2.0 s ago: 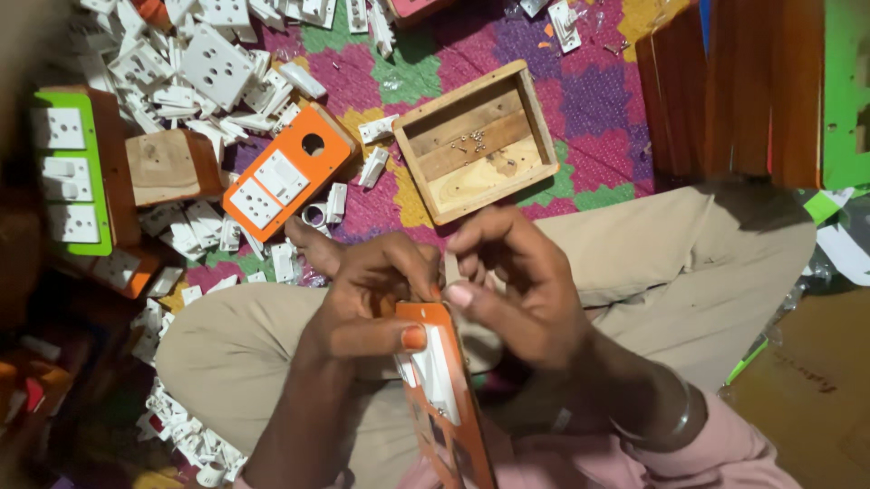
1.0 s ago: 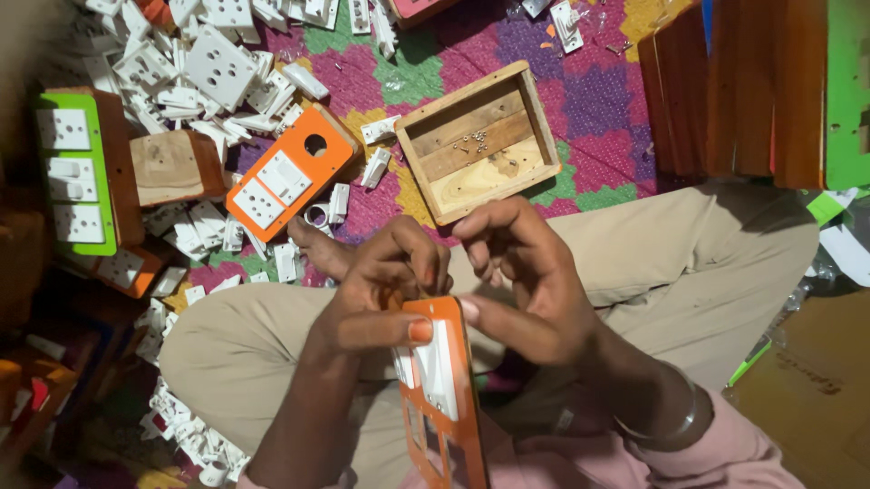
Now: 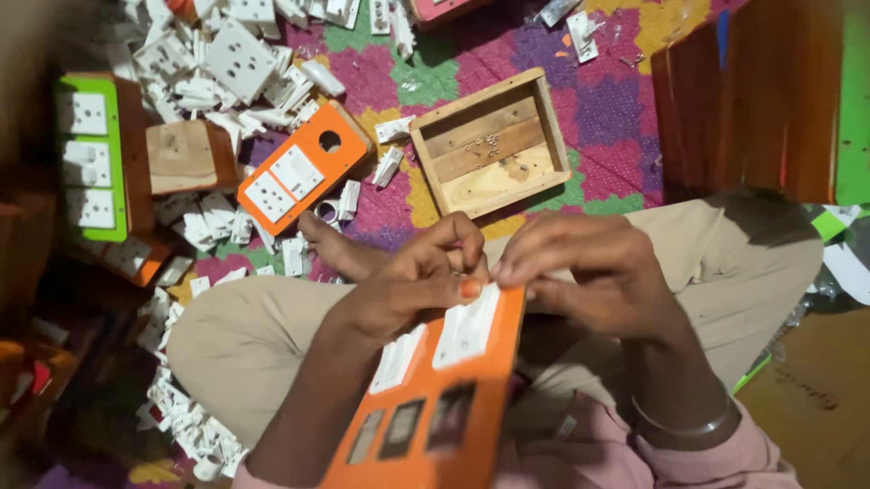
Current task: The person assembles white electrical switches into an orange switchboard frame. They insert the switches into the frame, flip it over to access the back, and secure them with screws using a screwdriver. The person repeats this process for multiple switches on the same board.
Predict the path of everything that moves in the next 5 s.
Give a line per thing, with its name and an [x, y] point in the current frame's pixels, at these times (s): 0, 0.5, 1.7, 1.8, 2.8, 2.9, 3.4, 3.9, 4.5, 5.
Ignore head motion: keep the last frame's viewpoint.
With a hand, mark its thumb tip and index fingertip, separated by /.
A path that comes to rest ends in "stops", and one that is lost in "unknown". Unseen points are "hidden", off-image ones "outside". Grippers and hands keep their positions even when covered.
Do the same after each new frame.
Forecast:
orange switchboard frame: [428, 387] [376, 169] [331, 176] [314, 169] [358, 152] [390, 154] [404, 155] stops
left hand: [467, 285]/[473, 258] [394, 222]/[410, 204] [409, 237]/[417, 235] [392, 226]/[402, 234] [415, 214]/[419, 221] [433, 224]/[438, 227] [443, 242]/[450, 239] [443, 237]/[447, 231] [447, 237]/[453, 236] [447, 242]/[456, 229]
right hand: [522, 292]/[509, 274] [538, 199]/[520, 185] [493, 231]/[482, 213] [527, 191]/[518, 174] [517, 170]/[522, 158] [515, 197]/[511, 176] [505, 224]/[487, 203] [500, 221]/[491, 197] stops

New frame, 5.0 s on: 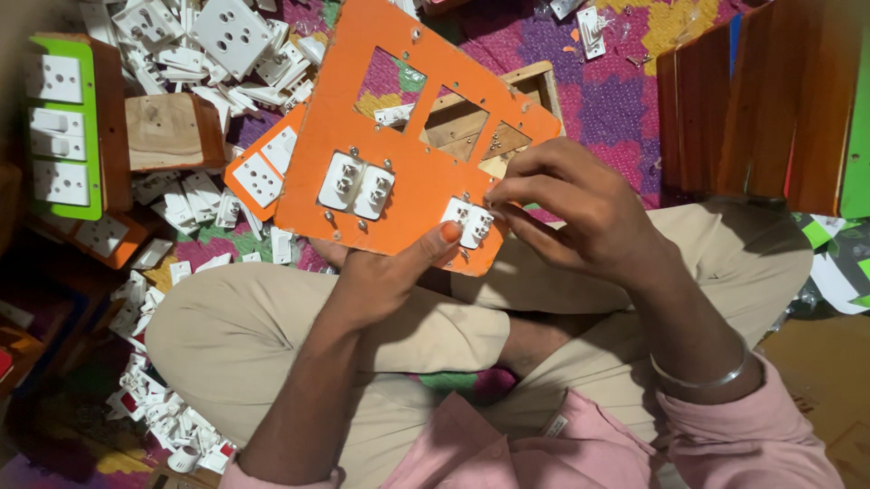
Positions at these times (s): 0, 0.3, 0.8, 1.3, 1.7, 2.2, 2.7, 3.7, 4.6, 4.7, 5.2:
orange switchboard frame: [408, 144] [409, 146] [404, 144] [401, 144] [398, 143] [426, 205] [480, 242] [568, 288] [486, 211] [485, 211] [475, 215]
left hand: [444, 235]/[453, 222] [445, 235]/[455, 226] [444, 232]/[451, 227] [440, 237]/[448, 231] [443, 240]/[450, 238] [455, 253]/[461, 233] [482, 262]/[483, 205] [488, 266]/[503, 214] [431, 205]/[429, 178] [429, 204]/[428, 179] [421, 203]/[425, 184]
right hand: [497, 219]/[498, 194] [506, 220]/[498, 199] [510, 219]/[506, 197] [511, 232]/[504, 193] [510, 226]/[506, 198] [518, 226]/[510, 199] [518, 223]/[514, 194] [628, 199]/[588, 194] [498, 189]/[510, 127] [497, 191]/[509, 131] [488, 183]/[505, 129]

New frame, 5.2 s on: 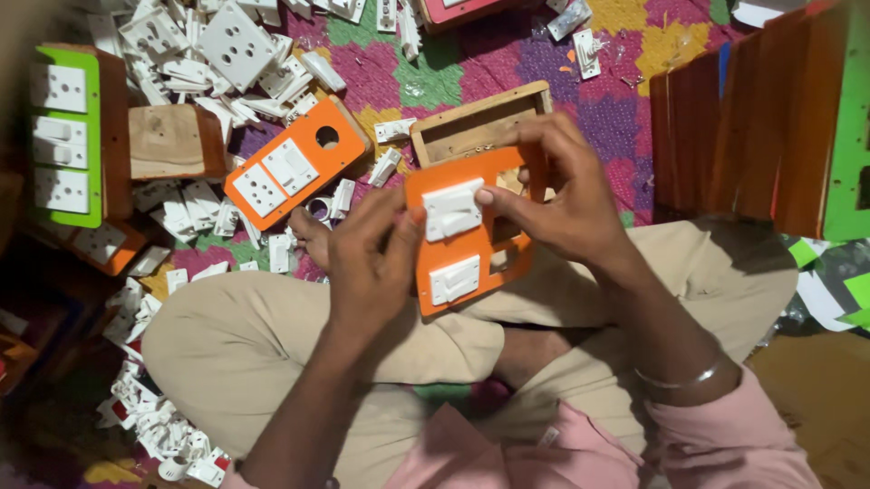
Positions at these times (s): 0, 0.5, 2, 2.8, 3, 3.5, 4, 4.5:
orange switchboard frame: [473, 228] [480, 244] [429, 250] [429, 254] [429, 250] [422, 243] [422, 239] [490, 197]
left hand: [420, 216]/[424, 197] [427, 208]/[400, 151] [364, 232]/[455, 209] [373, 232]/[447, 206] [372, 232]/[444, 205] [373, 230]/[439, 198] [387, 237]/[443, 193] [395, 202]/[328, 125]
right hand: [486, 197]/[503, 145] [534, 170]/[524, 126] [497, 243]/[506, 195] [496, 284]/[508, 204] [497, 283]/[508, 197] [493, 283]/[500, 201] [486, 275]/[495, 190] [573, 191]/[553, 182]

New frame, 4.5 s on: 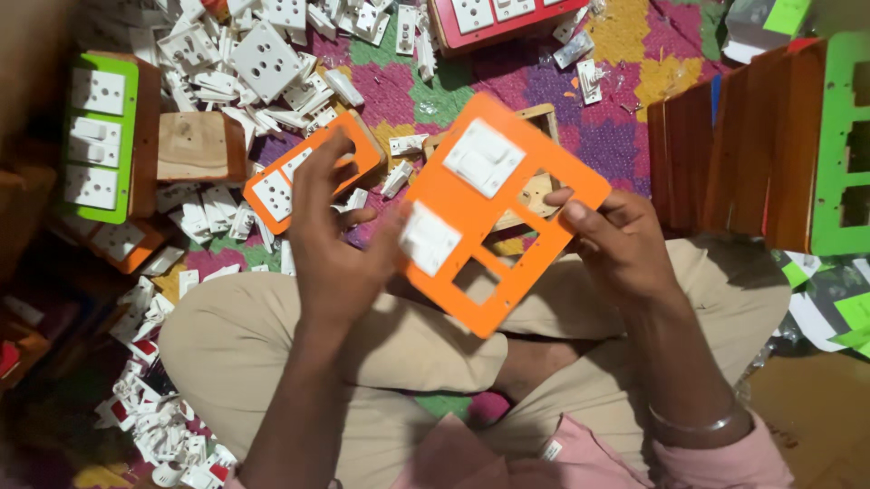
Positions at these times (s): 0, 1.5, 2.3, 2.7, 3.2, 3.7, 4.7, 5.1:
orange switchboard frame: [496, 213] [36, 85] [386, 75] [439, 103] [472, 140] [508, 170] [532, 196] [542, 183]
white rocker switch: hidden hidden [552, 176] [589, 166] [581, 180] [559, 223] [519, 248] [539, 231]
left hand: [409, 213]/[350, 139] [113, 218]/[131, 175] [354, 187]/[368, 160] [394, 202]/[404, 192] [407, 223]/[423, 222] [419, 245]/[439, 245] [445, 247]/[467, 243] [466, 252]/[483, 249]
right hand: [575, 210]/[556, 202] [361, 124]/[359, 83] [545, 210]/[612, 150] [571, 196]/[615, 147] [584, 208]/[613, 159] [566, 244]/[593, 219] [570, 268]/[562, 227] [671, 234]/[623, 188]

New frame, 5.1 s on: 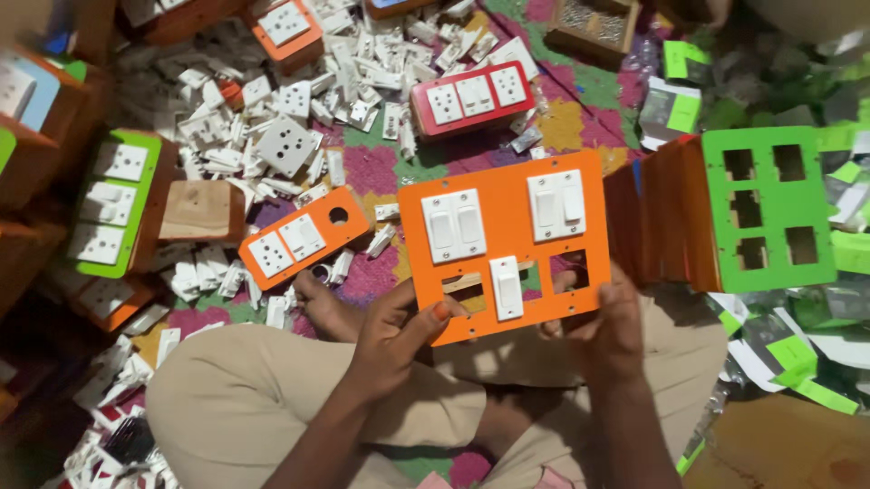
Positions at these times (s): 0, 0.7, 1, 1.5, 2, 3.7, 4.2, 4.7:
orange switchboard frame: [506, 247] [486, 258] [476, 264] [464, 263] [305, 211] hidden hidden hidden
white rocker switch: [506, 288] [487, 301] [477, 307] [468, 310] [335, 263] hidden hidden hidden
left hand: [443, 308]/[458, 306] [449, 308]/[454, 283] [459, 302]/[454, 281] [445, 300]/[437, 284] [307, 261]/[287, 247] unknown
right hand: [613, 287]/[573, 251] [499, 324]/[496, 301] [488, 332]/[490, 304] [485, 341]/[489, 303] [463, 249]/[472, 242] outside outside outside

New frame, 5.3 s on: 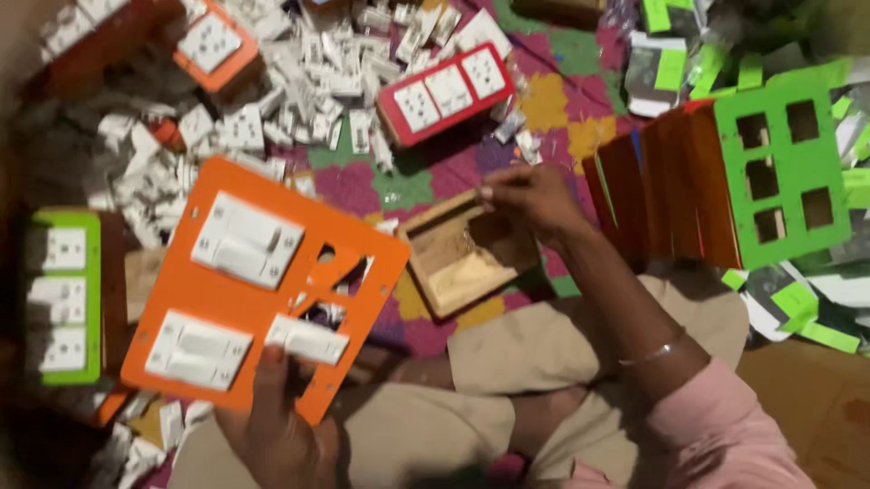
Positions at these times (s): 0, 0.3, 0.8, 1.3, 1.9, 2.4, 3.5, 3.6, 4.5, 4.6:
orange switchboard frame: [265, 289] [300, 268] [301, 264] [316, 261] [409, 268] [451, 280] [468, 279] stops
white rocker switch: [306, 340] [342, 324] [343, 321] [357, 315] [434, 308] [468, 323] [478, 321] stops
small metal screw: hidden hidden hidden hidden [507, 282] [462, 310] [477, 306] stops
left hand: [276, 344]/[255, 317] [309, 329]/[283, 311] [313, 327]/[287, 308] [328, 320]/[305, 303] [416, 311]/[395, 292] [455, 319]/[445, 302] [466, 321]/[457, 301] stops
right hand: [477, 188]/[473, 182] [464, 224]/[463, 210] [486, 220]/[480, 197] [478, 231]/[473, 212] [513, 290]/[517, 269] [473, 313]/[477, 295] [488, 310]/[495, 296] [490, 308]/[498, 295] [496, 308]/[492, 293] [497, 313]/[492, 290]

